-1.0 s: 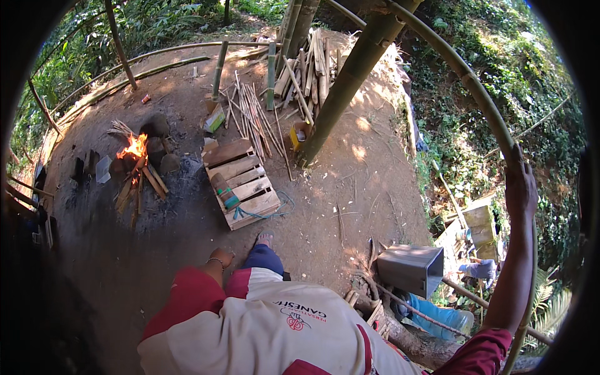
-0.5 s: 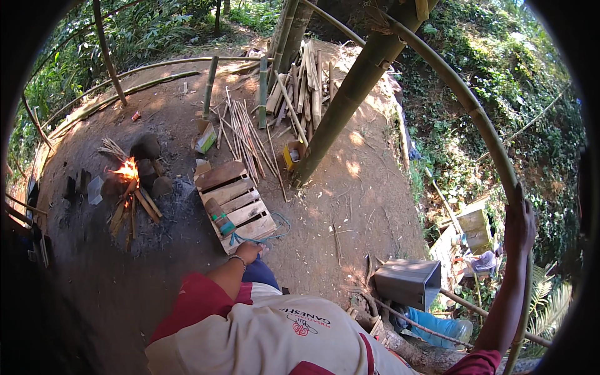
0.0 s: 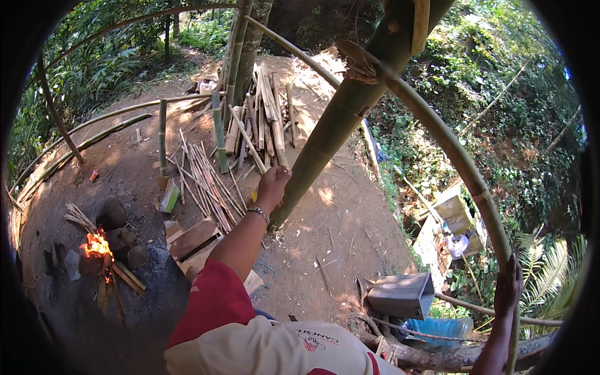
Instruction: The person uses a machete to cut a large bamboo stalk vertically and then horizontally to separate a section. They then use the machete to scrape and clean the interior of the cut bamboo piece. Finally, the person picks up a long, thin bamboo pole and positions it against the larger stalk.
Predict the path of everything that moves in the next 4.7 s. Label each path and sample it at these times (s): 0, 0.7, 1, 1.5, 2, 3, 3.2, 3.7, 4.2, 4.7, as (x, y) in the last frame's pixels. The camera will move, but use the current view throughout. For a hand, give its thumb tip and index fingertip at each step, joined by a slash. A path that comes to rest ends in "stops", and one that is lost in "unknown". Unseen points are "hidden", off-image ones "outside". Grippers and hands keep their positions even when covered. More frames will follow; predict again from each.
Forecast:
long thin bamboo pole: (478, 192) (476, 189) (478, 192) (477, 191) (477, 192) (477, 191) (477, 192) (478, 193) (480, 194) (450, 216)
left hand: (290, 174)/(287, 172) (351, 56)/(355, 43) (353, 56)/(358, 46) (352, 55)/(358, 45) (350, 55)/(358, 46) (350, 55)/(358, 45) (350, 55)/(358, 45) (347, 49)/(355, 47) (346, 51)/(349, 47) (357, 158)/(363, 158)
right hand: (504, 277)/(514, 255) (502, 290)/(515, 267) (502, 294)/(515, 273) (502, 294)/(515, 272) (502, 293)/(515, 271) (502, 293)/(516, 273) (502, 292)/(515, 272) (502, 289)/(514, 270) (502, 284)/(516, 262) (491, 284)/(498, 276)

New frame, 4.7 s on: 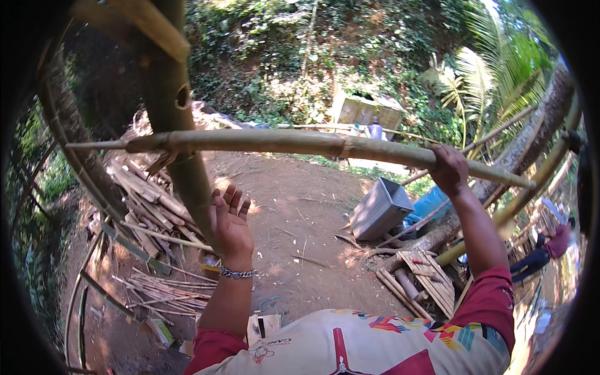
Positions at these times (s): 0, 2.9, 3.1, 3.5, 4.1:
long thin bamboo pole: (339, 146) (438, 177) (434, 173) (461, 177) (281, 205)
right hand: (432, 159)/(432, 149) (490, 193)/(490, 167) (484, 184)/(487, 175) (478, 180)/(486, 171) (486, 188)/(491, 179)

